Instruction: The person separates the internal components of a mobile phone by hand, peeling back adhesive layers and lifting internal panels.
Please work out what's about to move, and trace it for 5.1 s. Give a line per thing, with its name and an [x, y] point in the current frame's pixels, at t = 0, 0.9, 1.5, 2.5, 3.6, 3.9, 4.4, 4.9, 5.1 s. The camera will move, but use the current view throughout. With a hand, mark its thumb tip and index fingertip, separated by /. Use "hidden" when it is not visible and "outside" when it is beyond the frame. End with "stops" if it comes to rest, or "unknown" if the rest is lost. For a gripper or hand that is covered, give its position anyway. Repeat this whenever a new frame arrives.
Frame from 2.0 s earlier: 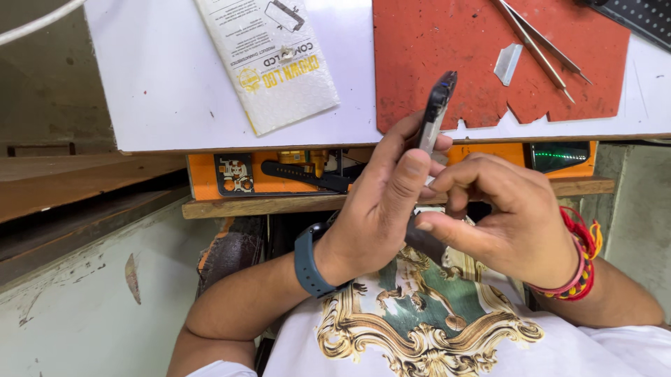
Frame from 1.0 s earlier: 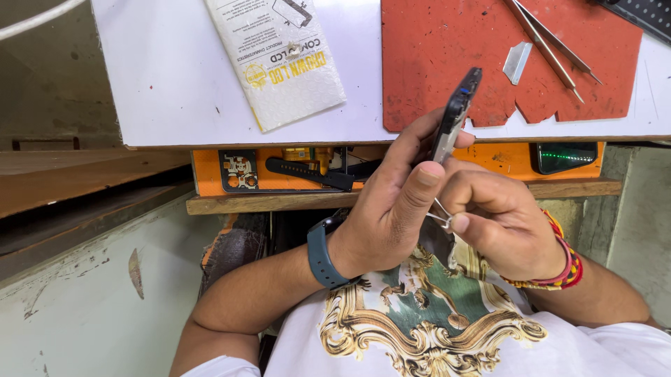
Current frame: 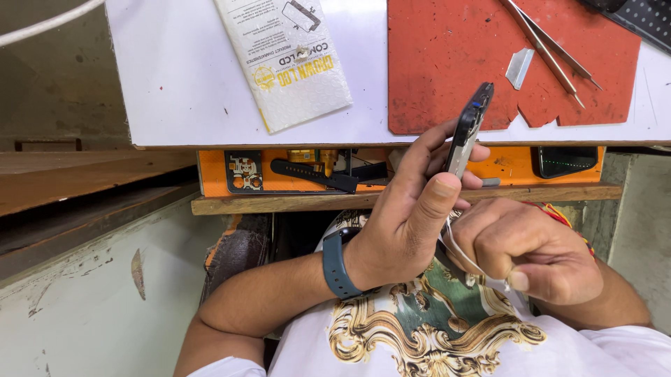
opened black smartphone: [457, 160] [399, 130] [433, 156] [439, 168] [451, 168] [455, 174] [460, 178] [462, 184] [462, 188]
white stretchy adhesive strip: [468, 262] [479, 172] [487, 112] [489, 128] stops
white stretchy adhesive strip: hidden [380, 124] [418, 151] [437, 179] [452, 174] hidden hidden hidden hidden
left hand: [444, 184]/[459, 131] [343, 115]/[432, 104] [388, 141]/[462, 127] [409, 144]/[459, 147] [429, 194]/[461, 133] [443, 211]/[452, 129] [438, 218]/[462, 138] [443, 208]/[470, 151] [448, 207]/[470, 154]
right hand: [512, 290]/[527, 277] outside/[580, 338] [498, 177]/[515, 156] [464, 192]/[530, 173] [466, 159]/[475, 143] [467, 167]/[479, 162] [468, 192]/[483, 189] [479, 221]/[490, 214] [491, 234]/[494, 229]

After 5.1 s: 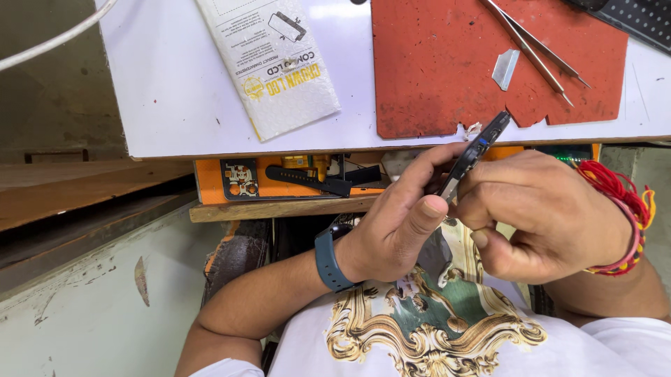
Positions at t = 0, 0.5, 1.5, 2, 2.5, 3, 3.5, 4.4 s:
opened black smartphone: [452, 187] [466, 196] [458, 187] [401, 142] [417, 148] [418, 153] [393, 132] [406, 147]
white stretchy adhesive strip: hidden hidden [444, 242] [427, 210] [407, 174] [425, 193] hidden hidden
left hand: [437, 207]/[461, 153] [455, 216]/[470, 158] [436, 204]/[466, 149] [345, 128]/[438, 114] [380, 177]/[434, 128] [394, 174]/[427, 117] [337, 141]/[422, 110] [341, 133]/[446, 123]
right hand: [483, 232]/[487, 227] [514, 269]/[517, 264] [520, 322]/[516, 315] [533, 347]/[545, 319] [418, 186]/[446, 176] [426, 194]/[481, 173] [482, 184]/[447, 191] [510, 125]/[535, 92]

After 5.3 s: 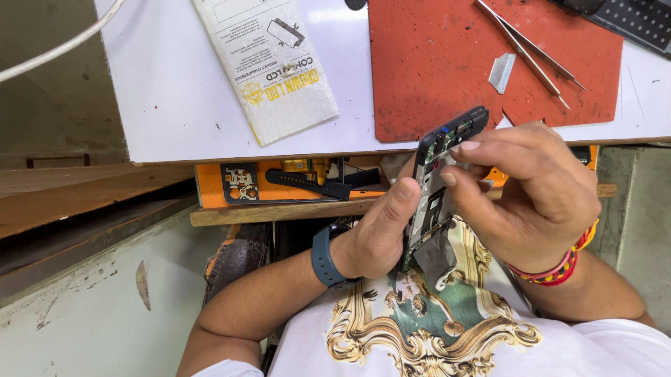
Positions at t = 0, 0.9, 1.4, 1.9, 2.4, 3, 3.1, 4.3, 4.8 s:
opened black smartphone: [438, 188] [443, 195] [446, 200] [451, 204] [456, 195] stops
left hand: [407, 181]/[458, 154] [418, 189]/[461, 160] [426, 183]/[472, 169] [434, 191]/[461, 162] [446, 198]/[465, 167] [448, 198]/[464, 170] [450, 199]/[466, 171] [452, 195]/[465, 165] [451, 193]/[463, 164]
right hand: [450, 166]/[472, 148] [453, 173]/[478, 173] [463, 171]/[471, 165] [463, 177]/[479, 170] [465, 169]/[474, 162] [465, 175]/[478, 172] [466, 172]/[478, 171] [462, 176]/[477, 170] [467, 172]/[472, 166]

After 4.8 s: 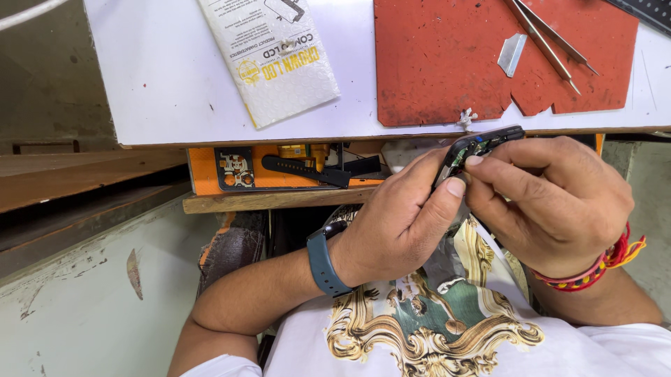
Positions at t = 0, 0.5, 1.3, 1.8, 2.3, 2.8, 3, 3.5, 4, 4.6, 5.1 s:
right hand: [473, 163]/[481, 157] [477, 173]/[481, 159] [464, 179]/[472, 162] [458, 179]/[472, 165] [463, 187]/[471, 168] [466, 184]/[474, 168] [469, 181]/[475, 166] [473, 184]/[480, 173] [471, 179]/[490, 171] [467, 181]/[476, 163] [472, 185]/[474, 172]

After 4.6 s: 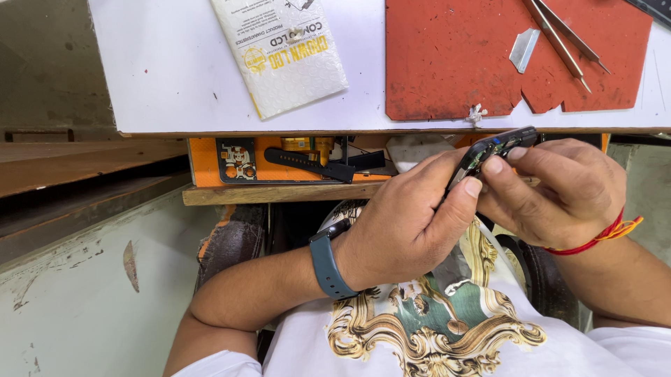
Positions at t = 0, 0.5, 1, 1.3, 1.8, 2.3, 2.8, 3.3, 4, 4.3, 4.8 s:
left hand: [474, 184]/[483, 161] [475, 193]/[482, 165] [488, 202]/[490, 174] [486, 203]/[489, 175] [482, 202]/[488, 174] [488, 212]/[488, 181] [486, 208]/[488, 184] [488, 211]/[490, 190] [490, 205]/[493, 181] [486, 203]/[491, 183] [493, 204]/[492, 183]
right hand: [472, 179]/[484, 161] [478, 184]/[482, 170] [496, 182]/[499, 170] [499, 181]/[488, 178] [498, 181]/[540, 151] [497, 189]/[521, 149] [501, 190]/[520, 148] [511, 196]/[522, 147] [511, 186]/[523, 146] [506, 191]/[520, 146] [507, 193]/[528, 150]

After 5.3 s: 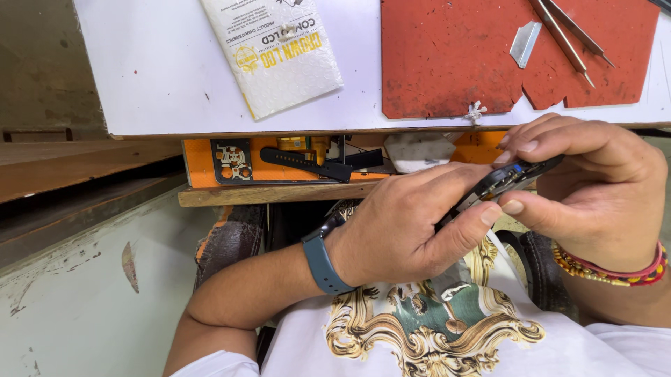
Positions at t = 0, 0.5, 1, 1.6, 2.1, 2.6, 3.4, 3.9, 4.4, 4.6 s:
opened black smartphone: [494, 194] [492, 193] [488, 216] [500, 252] [503, 265] [500, 262] [491, 250] [486, 250] [458, 184] [453, 146]
left hand: [494, 215]/[492, 183] [491, 207]/[492, 185] [485, 231]/[480, 194] [476, 272]/[486, 239] [476, 282]/[499, 238] [483, 275]/[497, 233] [476, 271]/[487, 234] [470, 265]/[486, 234] [439, 145]/[458, 153] [410, 127]/[435, 125]
right hand: [506, 203]/[532, 153] [504, 190]/[532, 149] [497, 214]/[536, 178] [491, 261]/[552, 249] [495, 284]/[547, 266] [502, 268]/[541, 256] [491, 255]/[528, 237] [487, 252]/[522, 236] [494, 164]/[503, 109] [482, 181]/[473, 133]

